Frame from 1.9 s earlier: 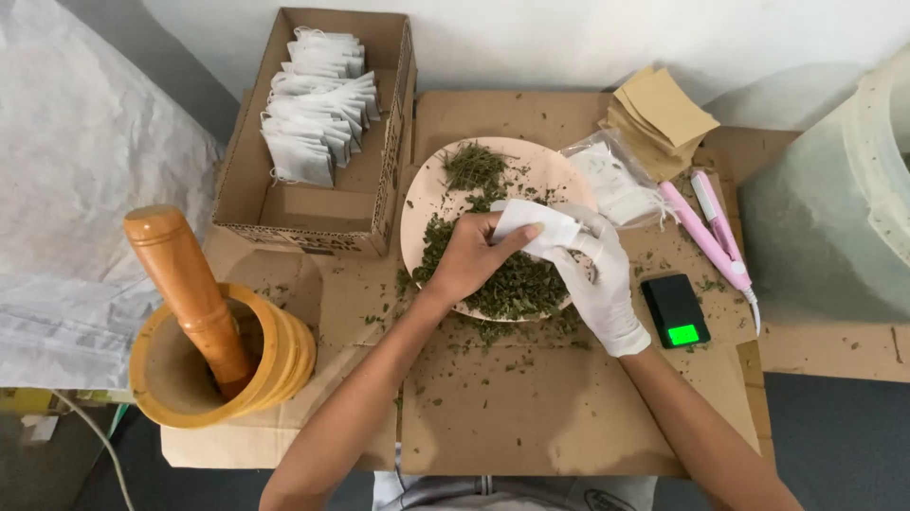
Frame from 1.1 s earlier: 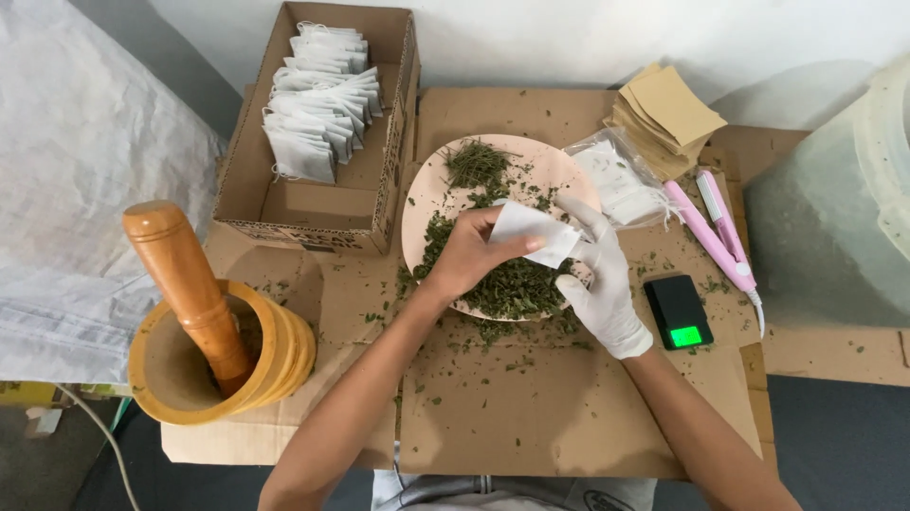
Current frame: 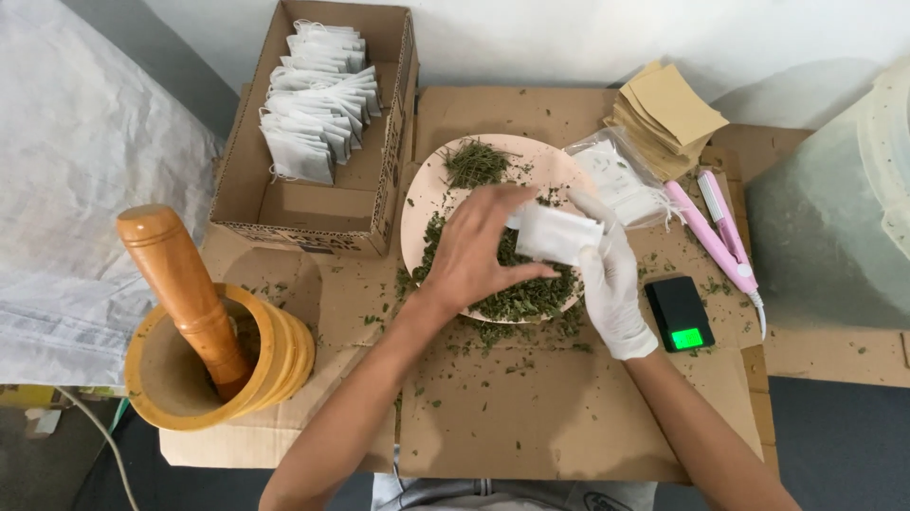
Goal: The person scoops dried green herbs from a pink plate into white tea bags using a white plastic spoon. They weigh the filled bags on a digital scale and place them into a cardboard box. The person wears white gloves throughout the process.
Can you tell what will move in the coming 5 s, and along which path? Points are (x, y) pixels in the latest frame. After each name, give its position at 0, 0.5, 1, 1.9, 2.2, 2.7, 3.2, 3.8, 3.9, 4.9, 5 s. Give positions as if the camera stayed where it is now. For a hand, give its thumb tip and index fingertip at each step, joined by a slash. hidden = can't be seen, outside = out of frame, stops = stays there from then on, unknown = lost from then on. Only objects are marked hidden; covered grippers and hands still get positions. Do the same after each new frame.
white drawstring tea bag: (557, 236) (548, 245) (481, 187) (487, 168) (488, 173) (485, 176) (491, 176) (493, 180) (494, 181) (518, 203) (514, 200)
white plastic spoon: (502, 210) (502, 210) (502, 210) (560, 186) (569, 175) (567, 174) (569, 190) stops
left hand: (548, 277)/(535, 190) (548, 262)/(555, 227) (496, 194)/(478, 158) (500, 188)/(491, 138) (500, 191)/(494, 145) (495, 190)/(490, 148) (502, 193)/(495, 145) (504, 197)/(500, 149) (504, 197)/(501, 149) (520, 218)/(526, 179) (517, 214)/(521, 176)
right hand: (593, 247)/(572, 196) (582, 270)/(540, 237) (564, 235)/(569, 206) (570, 203)/(575, 193) (580, 197)/(586, 182) (599, 177)/(594, 170) (586, 187)/(581, 190) (589, 183)/(576, 186) (598, 182)/(588, 183) (580, 195)/(568, 193) (591, 200)/(580, 192)

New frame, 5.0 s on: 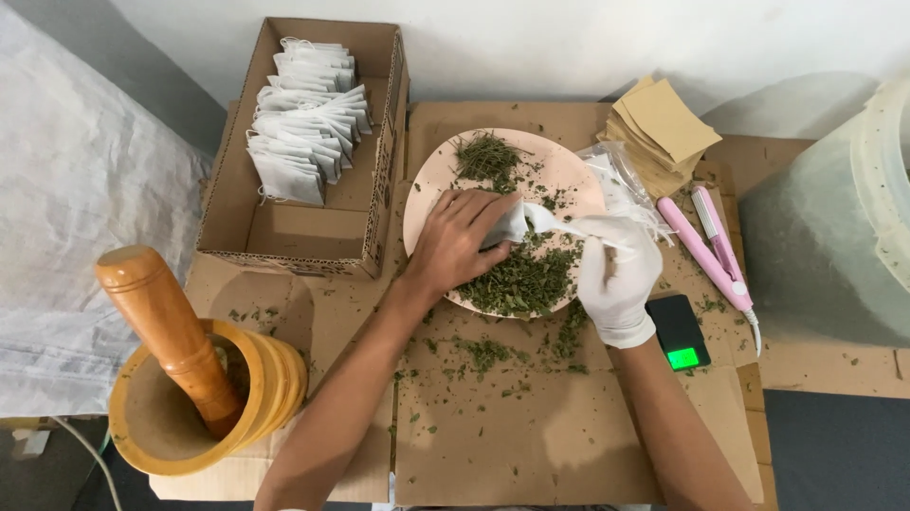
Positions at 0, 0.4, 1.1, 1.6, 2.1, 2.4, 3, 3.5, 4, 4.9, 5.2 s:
white drawstring tea bag: (509, 223) (490, 207) (477, 199) (478, 199) (481, 201) (488, 206) (506, 224) (503, 233) (505, 238) (514, 234) (528, 218)
white plastic spoon: (569, 229) (597, 206) (582, 203) (591, 217) (563, 222) (602, 209) (581, 216) (571, 223) (561, 228) (547, 238) (565, 226)
left hand: (511, 237)/(515, 200) (503, 225)/(497, 176) (494, 211)/(479, 163) (496, 214)/(483, 164) (497, 216)/(487, 165) (499, 223)/(494, 173) (511, 239)/(516, 195) (529, 254)/(526, 200) (505, 215)/(517, 195) (508, 216)/(520, 219) (531, 255)/(530, 191)
right hand: (587, 231)/(576, 223) (636, 212)/(622, 203) (607, 203)/(598, 199) (620, 205)/(606, 210) (586, 213)/(572, 214) (644, 203)/(626, 204) (621, 210)/(600, 214) (609, 218)/(590, 219) (600, 218)/(578, 225) (576, 234)/(556, 232) (601, 230)/(582, 225)

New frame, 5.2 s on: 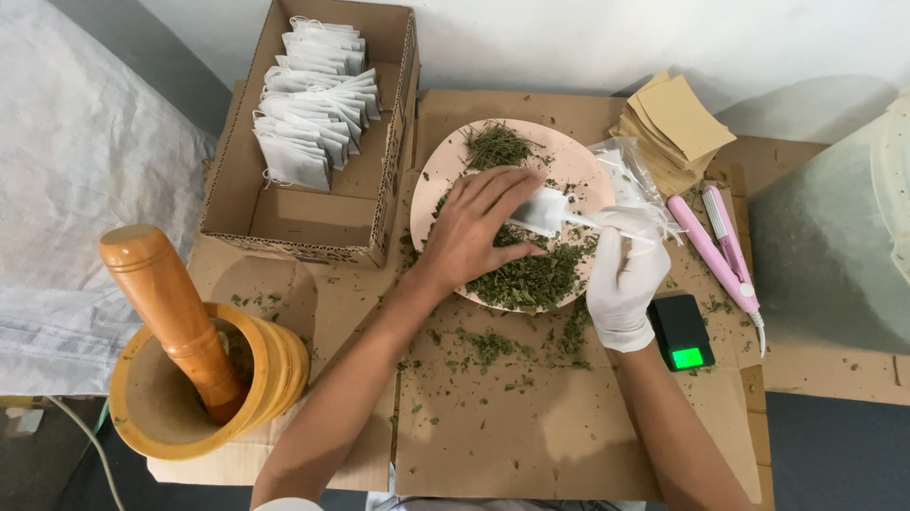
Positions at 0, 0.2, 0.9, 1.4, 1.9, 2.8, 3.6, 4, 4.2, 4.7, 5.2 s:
white drawstring tea bag: (540, 212) (535, 221) (496, 183) (487, 172) (490, 175) (492, 176) (521, 217) (528, 223) (529, 225) (528, 223) (518, 214)
white plastic spoon: (580, 220) (569, 226) (587, 214) (624, 223) (564, 223) (549, 230) (617, 209) (602, 218) (597, 224) (606, 221) (620, 206)
left hand: (541, 249)/(544, 184) (536, 242)/(540, 197) (512, 200)/(499, 160) (497, 187)/(484, 147) (503, 190)/(488, 152) (508, 194)/(491, 155) (527, 238)/(529, 189) (531, 244)/(536, 197) (531, 246)/(538, 199) (533, 244)/(538, 197) (527, 231)/(528, 182)
right hand: (618, 226)/(598, 220) (604, 227)/(585, 224) (630, 209)/(613, 211) (647, 202)/(629, 208) (589, 210)/(569, 215) (567, 215)/(555, 218) (675, 197)/(653, 203) (648, 209)/(627, 215) (627, 216)/(610, 221) (647, 215)/(627, 218) (677, 201)/(655, 202)

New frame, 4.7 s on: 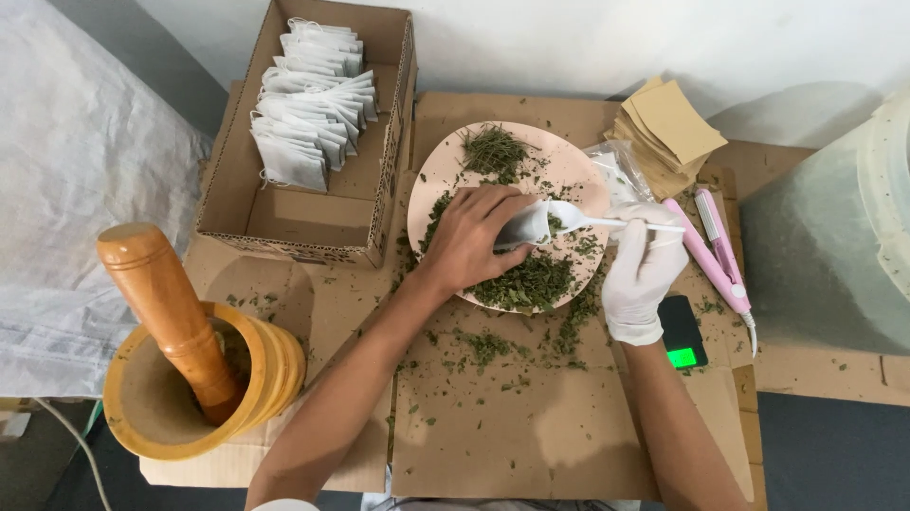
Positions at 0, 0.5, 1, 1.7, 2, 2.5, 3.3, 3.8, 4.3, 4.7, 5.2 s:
white drawstring tea bag: (525, 224) (515, 215) (510, 191) (548, 218) (562, 237) (546, 236) (544, 237) (535, 233) (546, 235) (545, 230) (553, 225)
white plastic spoon: (603, 221) (616, 208) (554, 226) (518, 245) stops
left hand: (530, 246)/(535, 199) (524, 233)/(525, 184) (521, 207)/(507, 162) (558, 249)/(549, 189) (541, 222)/(553, 216) (547, 228)/(550, 225) (538, 220)/(552, 211) (544, 212)/(529, 236) (548, 232)/(543, 238) (543, 224)/(549, 229) (549, 248)/(552, 237)
right hand: (642, 217)/(622, 219) (671, 203)/(650, 204) (577, 209)/(575, 206) (573, 217)/(574, 210) (585, 215)/(590, 199) (562, 226)/(569, 214) (551, 232)/(564, 209) (561, 223)/(565, 208) (576, 217)/(575, 214) (582, 217)/(583, 216) (579, 216)/(590, 215)

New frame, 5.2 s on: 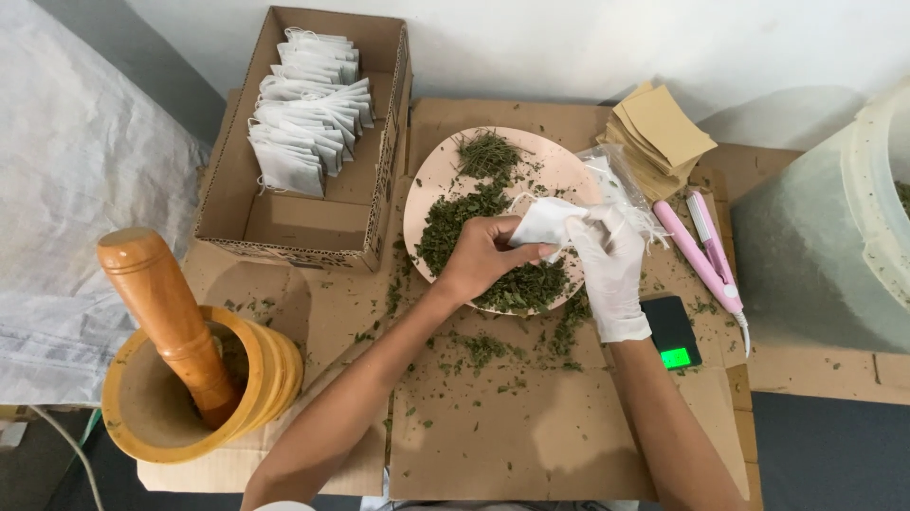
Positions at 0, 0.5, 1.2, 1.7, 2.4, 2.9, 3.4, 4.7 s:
left hand: (542, 249)/(545, 238) (539, 236)/(547, 226) (524, 215)/(531, 231) (521, 208)/(531, 230) (543, 239)/(537, 242) (530, 223)/(538, 227) (532, 221)/(539, 230) (529, 221)/(526, 243)

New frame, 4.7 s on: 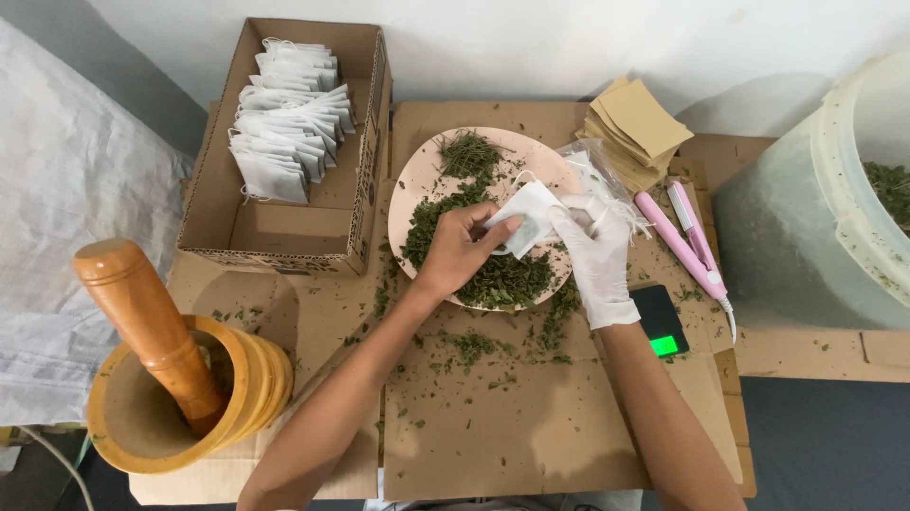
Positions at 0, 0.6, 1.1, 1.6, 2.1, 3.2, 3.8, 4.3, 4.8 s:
white drawstring tea bag: (525, 217) (528, 215) (534, 210) (541, 214) (614, 271) (673, 305) (673, 306) (673, 306) (636, 277)
left hand: (511, 217)/(509, 239) (505, 206)/(513, 220) (503, 209)/(512, 207) (508, 211)/(515, 217) (579, 259)/(584, 266) (647, 290)/(649, 294) (646, 274)/(648, 268) (649, 280)/(651, 274) (638, 257)/(637, 213)
right hand: (548, 207)/(552, 201) (552, 206)/(554, 202) (562, 201)/(564, 194) (568, 199)/(572, 188) (646, 261)/(652, 247) (713, 313)/(717, 303) (738, 315)/(733, 306) (718, 312)/(725, 299) (669, 274)/(675, 250)

